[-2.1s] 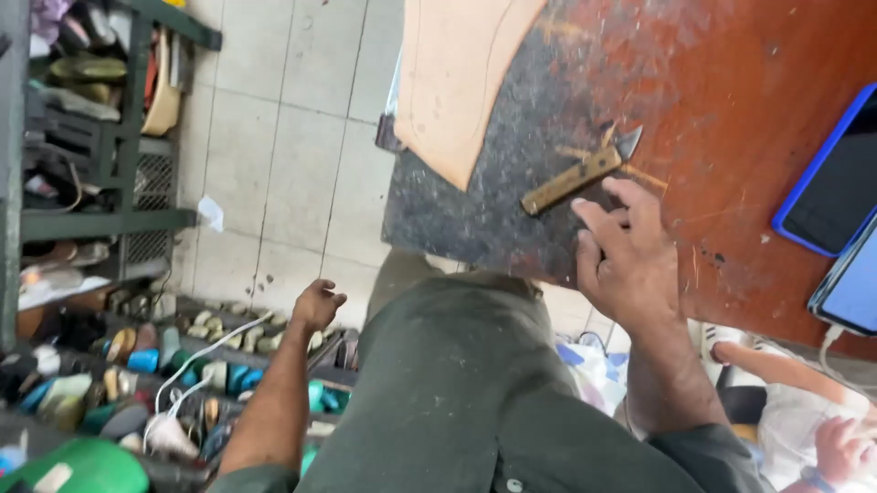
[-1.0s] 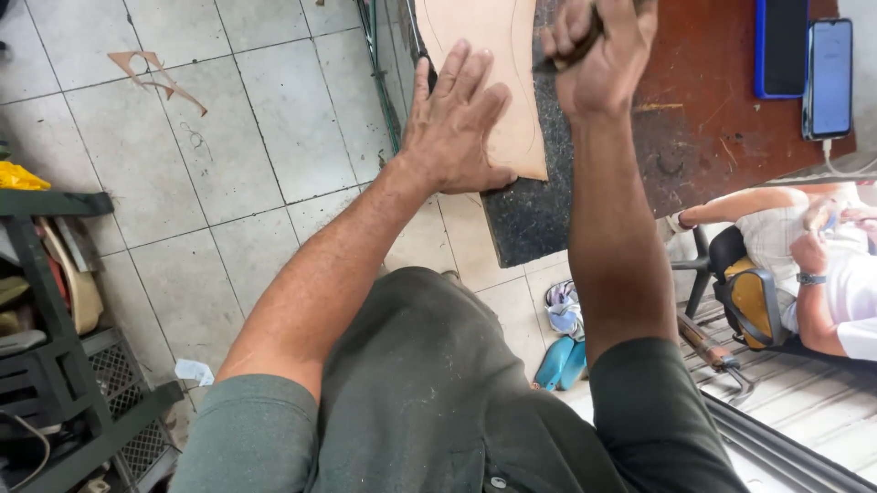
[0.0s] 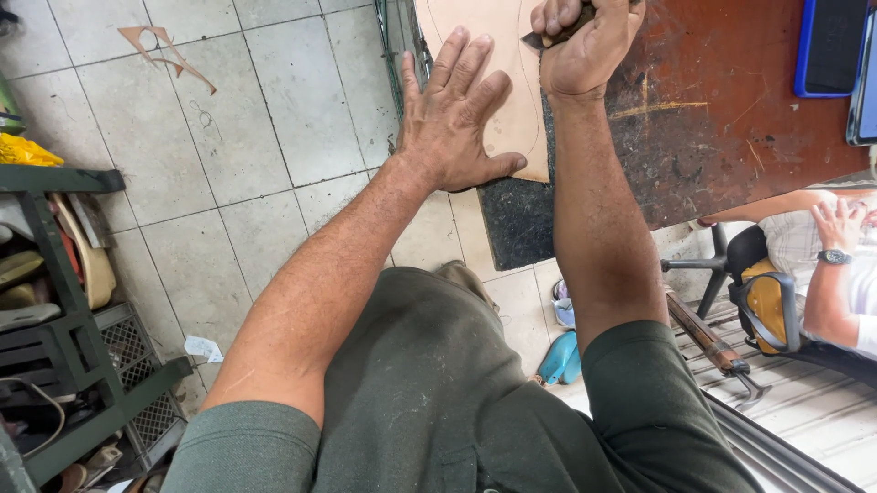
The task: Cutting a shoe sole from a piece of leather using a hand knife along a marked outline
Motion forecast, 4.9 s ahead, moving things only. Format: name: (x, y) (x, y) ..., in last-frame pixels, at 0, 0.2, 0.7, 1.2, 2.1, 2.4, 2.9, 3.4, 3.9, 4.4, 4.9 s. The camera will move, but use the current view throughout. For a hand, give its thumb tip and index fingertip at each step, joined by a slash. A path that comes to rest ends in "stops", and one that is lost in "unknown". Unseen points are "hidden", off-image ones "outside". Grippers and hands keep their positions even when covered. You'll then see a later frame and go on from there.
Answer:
brass-handled leather knife: (578, 19) (584, 19) (577, 26) (580, 36) (586, 52) (590, 59) (590, 72) (590, 80) (593, 92) (594, 104) (599, 121)
tan leather piece with sole outline: (482, 48) (482, 48) (476, 46) (489, 80) (485, 89) stops
left hand: (524, 163)/(502, 90) (523, 164)/(499, 94) (517, 128)/(500, 82) (514, 112)/(506, 71) (512, 109)/(504, 73) (514, 106)/(504, 64) (513, 107)/(504, 67) (512, 107)/(503, 70) (513, 107)/(503, 71) (513, 107)/(501, 74) (515, 105)/(496, 83)
right hand: outside outside/(575, 28) (567, 4)/(566, 32) outside/(580, 43) (580, 25)/(574, 55) (584, 36)/(583, 62) (584, 48)/(579, 75) (585, 58)/(579, 85) (586, 71)/(582, 100) (586, 84)/(581, 111) (595, 100)/(591, 122)

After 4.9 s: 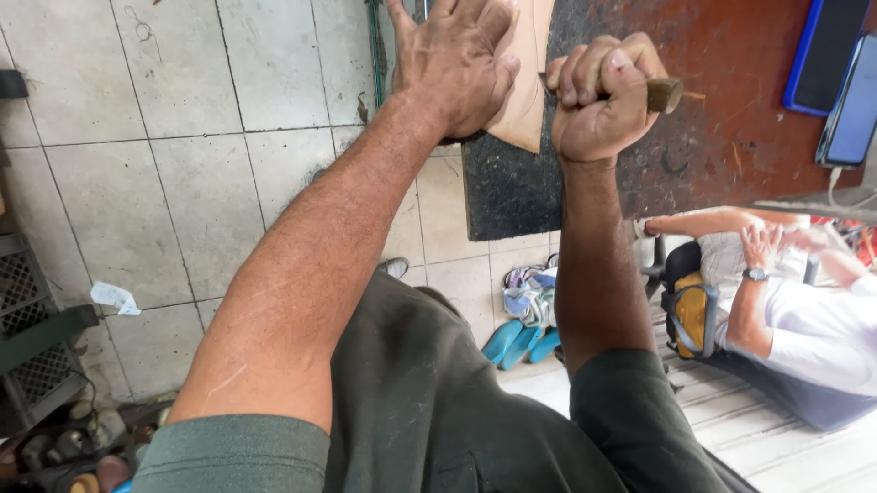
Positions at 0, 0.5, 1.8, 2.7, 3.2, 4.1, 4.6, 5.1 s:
brass-handled leather knife: (610, 86) (609, 100) (590, 135) (618, 7) (624, 14) (616, 42) (604, 53) (583, 56)
tan leather piece with sole outline: (493, 30) (493, 30) hidden outside outside outside outside outside
right hand: (614, 58)/(604, 84) (614, 72)/(601, 98) (600, 107)/(581, 130) outside/(602, 14) outside/(602, 26) (623, 8)/(601, 41) (615, 16)/(589, 53) (599, 30)/(574, 61)

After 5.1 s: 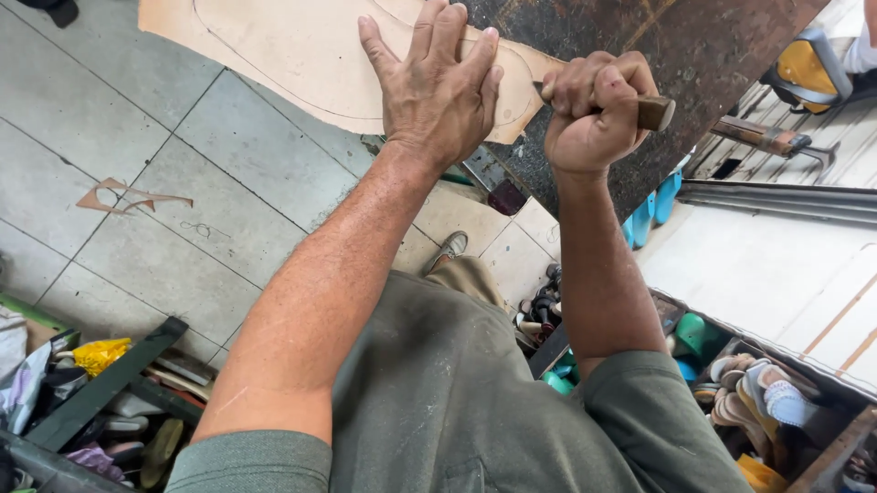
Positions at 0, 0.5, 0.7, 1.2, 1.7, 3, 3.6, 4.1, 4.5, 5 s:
brass-handled leather knife: (604, 101) (588, 129) (589, 64) (594, 5) (601, 20) (603, 52) (599, 50) outside outside outside
tan leather piece with sole outline: (349, 58) (345, 59) (344, 83) (384, 123) (388, 118) (381, 117) (371, 106) (426, 156) (431, 135) (429, 133)
left hand: (498, 69)/(495, 38) (494, 71)/(489, 35) (483, 73)/(469, 24) (510, 77)/(493, 30) (506, 71)/(493, 31) (503, 72)/(492, 30) (494, 58)/(479, 28) (474, 32)/(455, 20) (491, 21)/outside (483, 17)/outside
right hand: (607, 79)/(596, 104) (590, 101)/(579, 125) (578, 41)/(572, 71) outside/(581, 19) outside/(587, 32) (589, 37)/(589, 64) (587, 31)/(586, 63) outside outside outside

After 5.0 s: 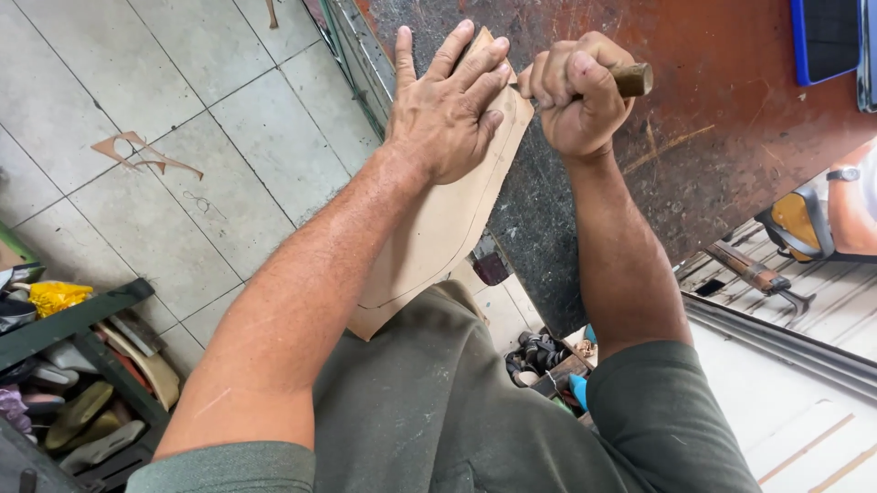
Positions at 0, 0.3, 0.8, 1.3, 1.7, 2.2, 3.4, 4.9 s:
brass-handled leather knife: (584, 82) (585, 89) (584, 103) (579, 119) (567, 130) (556, 144) (553, 5) (563, 37)
tan leather piece with sole outline: (432, 192) (432, 192) (432, 192) (432, 192) (432, 192) (435, 186) (468, 145) (488, 156)
left hand: (503, 112)/(509, 68) (504, 109)/(508, 68) (501, 112)/(508, 69) (502, 111)/(509, 65) (501, 102)/(506, 69) (495, 110)/(501, 74) (436, 166)/(421, 119) (499, 99)/(480, 45)
right hand: (574, 59)/(573, 92) (579, 64)/(571, 98) (581, 74)/(571, 107) (581, 90)/(571, 118) (569, 101)/(561, 124) (563, 114)/(554, 141) outside/(539, 8) outside/(553, 30)

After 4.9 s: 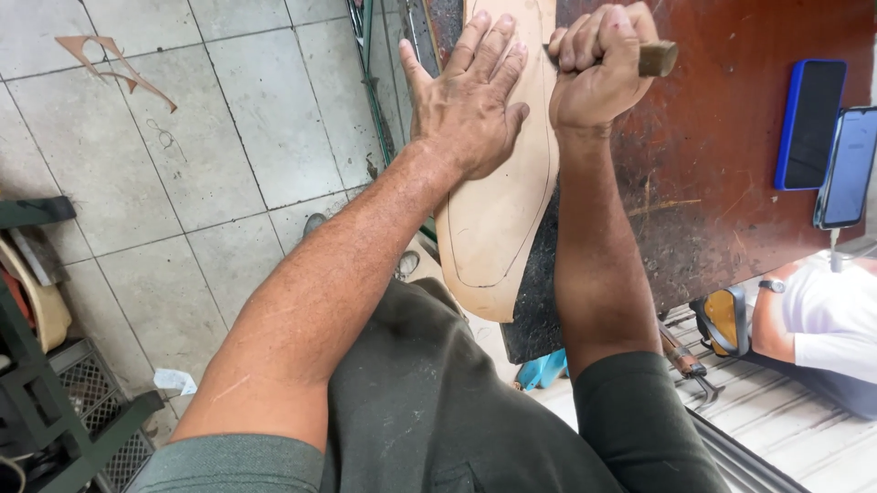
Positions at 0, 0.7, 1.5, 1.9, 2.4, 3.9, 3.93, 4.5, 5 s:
brass-handled leather knife: (610, 55) (614, 78) (616, 113) (618, 128) (623, 143) (622, 192) (621, 192) (613, 209) (606, 230)
right hand: (613, 14)/(602, 45) (621, 44)/(606, 75) (617, 86)/(605, 112) (619, 99)/(608, 126) (623, 117)/(611, 144) (624, 174)/(616, 198) (623, 175)/(613, 198) (620, 189)/(610, 214) (621, 213)/(604, 233)

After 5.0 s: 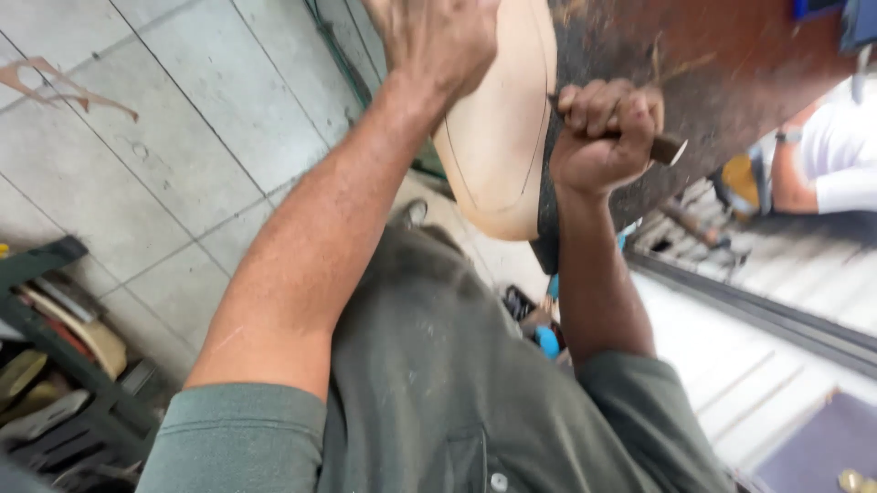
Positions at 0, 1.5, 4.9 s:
brass-handled leather knife: (617, 126) outside (625, 103)
tan leather piece with sole outline: hidden (466, 15) (479, 34)
right hand: (630, 103)/(615, 130) outside (629, 85)/(613, 115)

